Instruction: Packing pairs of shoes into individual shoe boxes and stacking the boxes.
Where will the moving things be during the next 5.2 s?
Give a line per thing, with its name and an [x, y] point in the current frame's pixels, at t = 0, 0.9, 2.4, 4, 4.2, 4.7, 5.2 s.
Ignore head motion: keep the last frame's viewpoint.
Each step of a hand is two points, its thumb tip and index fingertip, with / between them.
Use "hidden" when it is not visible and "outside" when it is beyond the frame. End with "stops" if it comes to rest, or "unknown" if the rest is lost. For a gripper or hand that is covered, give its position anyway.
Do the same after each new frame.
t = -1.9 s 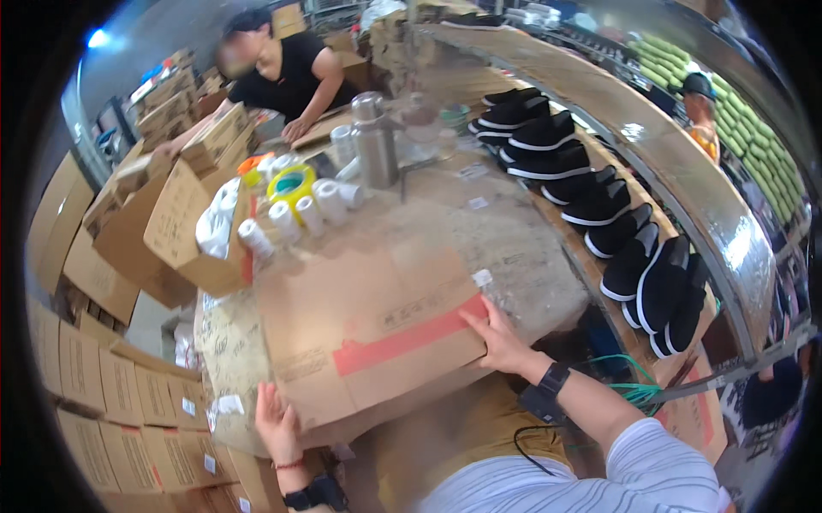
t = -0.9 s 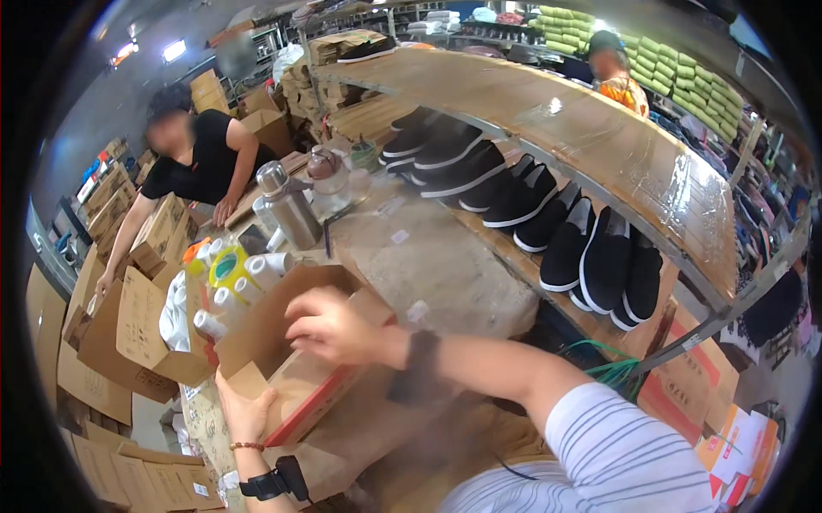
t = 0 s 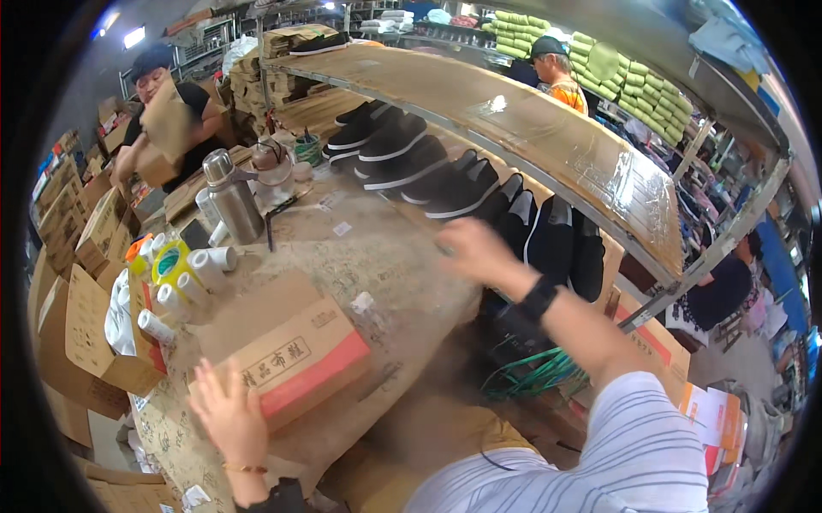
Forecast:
brown shoe box with red stripe: [285, 353] [209, 373] [263, 362] hidden hidden hidden hidden
stack of flat shoe boxes: [652, 344] [652, 344] [652, 344] [652, 344] [652, 344] [633, 364] [641, 363]
left hand: [239, 398]/[223, 367] [282, 380]/[245, 345] [270, 413]/[234, 353] unknown
right hand: [445, 263]/[442, 233] [409, 312]/[385, 315] [338, 355]/[288, 317] [414, 424]/[406, 417] [593, 366]/[591, 360] [627, 385]/[620, 384] [650, 391]/[640, 383]

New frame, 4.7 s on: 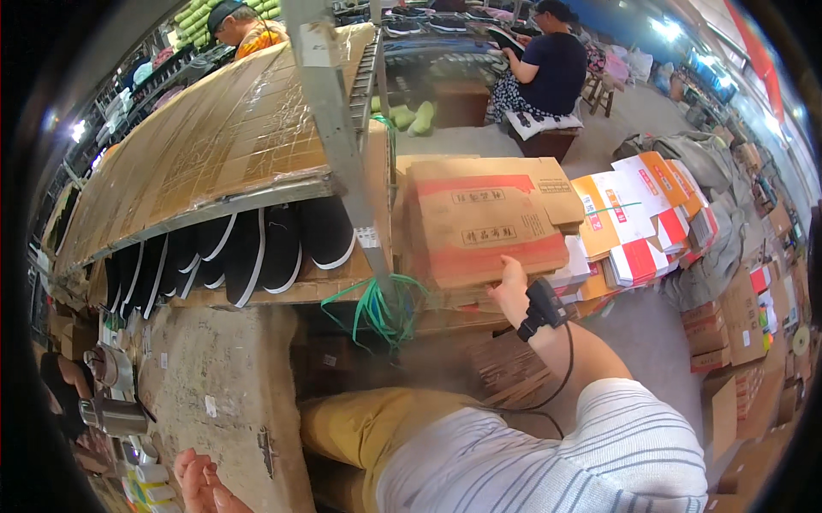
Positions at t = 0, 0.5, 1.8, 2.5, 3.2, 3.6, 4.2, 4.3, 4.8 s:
stack of flat shoe boxes: [488, 224] [502, 212] outside [213, 512] [211, 504] outside stops
brown shoe box with red stripe: hidden hidden hidden [224, 496] [224, 490] [218, 488] outside outside outside
left hand: [217, 484]/[194, 459] [241, 479]/[219, 447] outside outside outside outside outside outside outside
right hand: [500, 249]/[494, 251] [535, 231]/[520, 229] [212, 382]/[218, 405] [236, 410]/[220, 394] [273, 455]/[236, 434] [263, 463]/[224, 435] [227, 455]/[196, 452] [198, 453]/[171, 456] [161, 500]/[161, 500]

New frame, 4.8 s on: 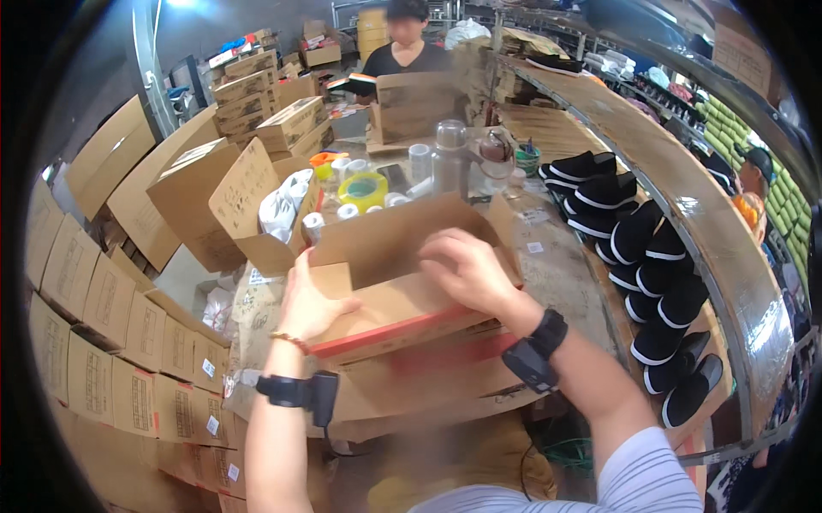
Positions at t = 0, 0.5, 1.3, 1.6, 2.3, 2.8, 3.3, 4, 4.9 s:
brown shoe box with red stripe: [405, 289] [429, 310] [419, 310] [428, 319] [419, 297] [409, 299] [404, 316] [411, 329] outside
black shoe with white sole edge: hidden hidden [619, 245] [601, 273] [486, 283] [406, 294] hidden hidden hidden
black shoe with white sole edge: hidden hidden [628, 243] [646, 245] [615, 320] [424, 333] hidden hidden hidden
left hand: [344, 293]/[312, 249] [349, 314]/[335, 270] [389, 349]/[374, 304] [375, 340]/[379, 311] [412, 341]/[430, 311] [348, 311]/[311, 274] [341, 337]/[350, 324] [433, 379]/[413, 309] unknown
right hand: [434, 266]/[432, 264] [470, 274]/[470, 235] [626, 230]/[635, 225] [642, 251]/[630, 250] [577, 334]/[572, 328] [517, 249]/[512, 246] [509, 295]/[492, 246] [508, 315]/[502, 257] outside/[276, 440]

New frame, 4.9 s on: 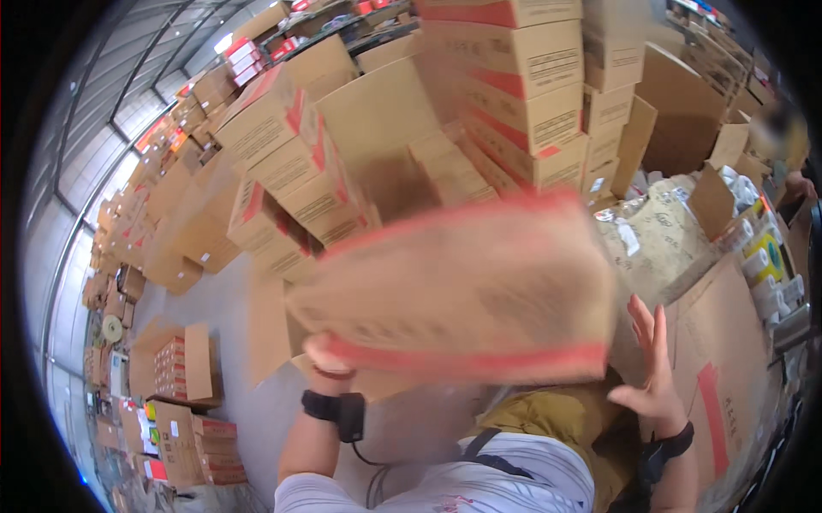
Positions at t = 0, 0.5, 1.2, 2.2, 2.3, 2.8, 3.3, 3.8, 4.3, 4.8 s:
brown shoe box with red stripe: [456, 292] [222, 48] [251, 55] hidden hidden hidden hidden hidden hidden hidden
brown shoe box with red stripe: [713, 378] [713, 378] [717, 365] [774, 383] [759, 370] [748, 370] [751, 373] [753, 374] [756, 375] [764, 363]
black shoe with white sole edge: hidden hidden hidden hidden hidden hidden hidden hidden [732, 485] [744, 393]
left hand: [311, 334]/[336, 296] [182, 69]/[207, 60] [569, 214]/[564, 179] [748, 251]/[749, 255] [753, 255]/[750, 262] [720, 299]/[747, 268] [724, 320]/[746, 306] [718, 361]/[748, 343] [713, 393]/[733, 389] [735, 374]/[755, 377]
right hand: [610, 410]/[660, 305] [638, 357]/[669, 291] [713, 454]/[732, 443] unknown

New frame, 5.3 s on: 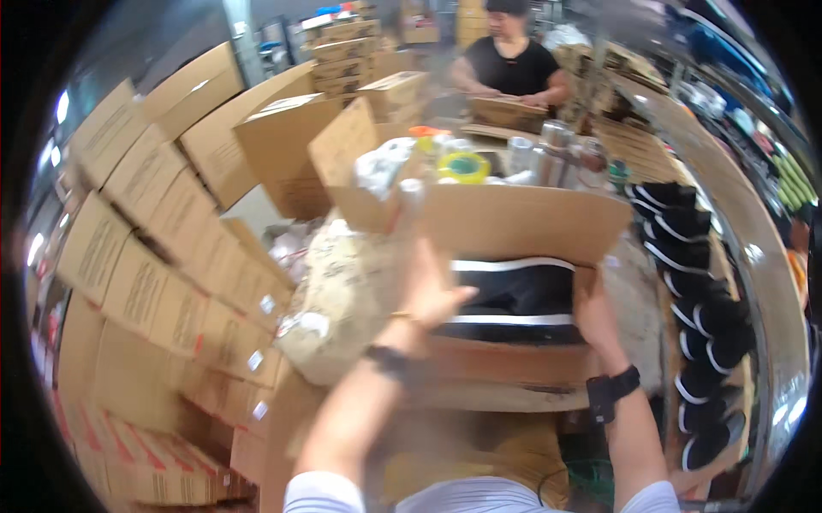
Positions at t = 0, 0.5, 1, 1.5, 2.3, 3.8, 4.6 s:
brown shoe box with red stripe: [514, 282] [517, 299] [535, 330] hidden hidden hidden hidden
brown shoe box with red stripe: hidden hidden [459, 271] [459, 271] [494, 305] [504, 296] [507, 268]
pair of black shoes: hidden hidden hidden hidden hidden [697, 201] [672, 212]
left hand: [464, 278]/[429, 223] [467, 317]/[488, 273] [482, 369]/[511, 347] unknown
right hand: [600, 284]/[607, 261] [586, 345]/[572, 277] [618, 348]/[602, 317] [461, 351]/[446, 284] [553, 388]/[576, 354] [570, 281]/[570, 238] [699, 213]/[708, 206]

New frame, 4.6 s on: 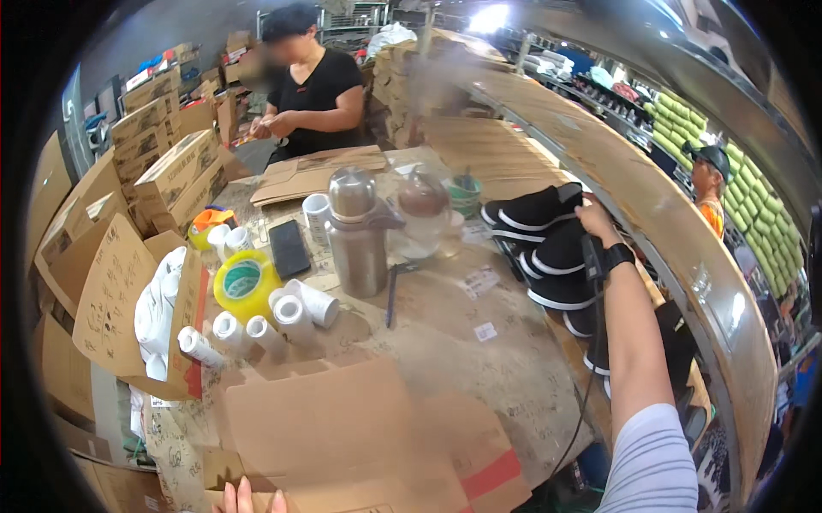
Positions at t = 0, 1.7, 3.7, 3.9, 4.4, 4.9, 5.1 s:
brown shoe box with red stripe: [321, 455] [279, 510] outside hidden hidden hidden hidden
pair of black shoes: [533, 214] outside hidden hidden hidden hidden hidden
left hand: outside/[279, 495] outside unknown
right hand: [572, 207]/[581, 193] outside outside/[419, 504] unknown

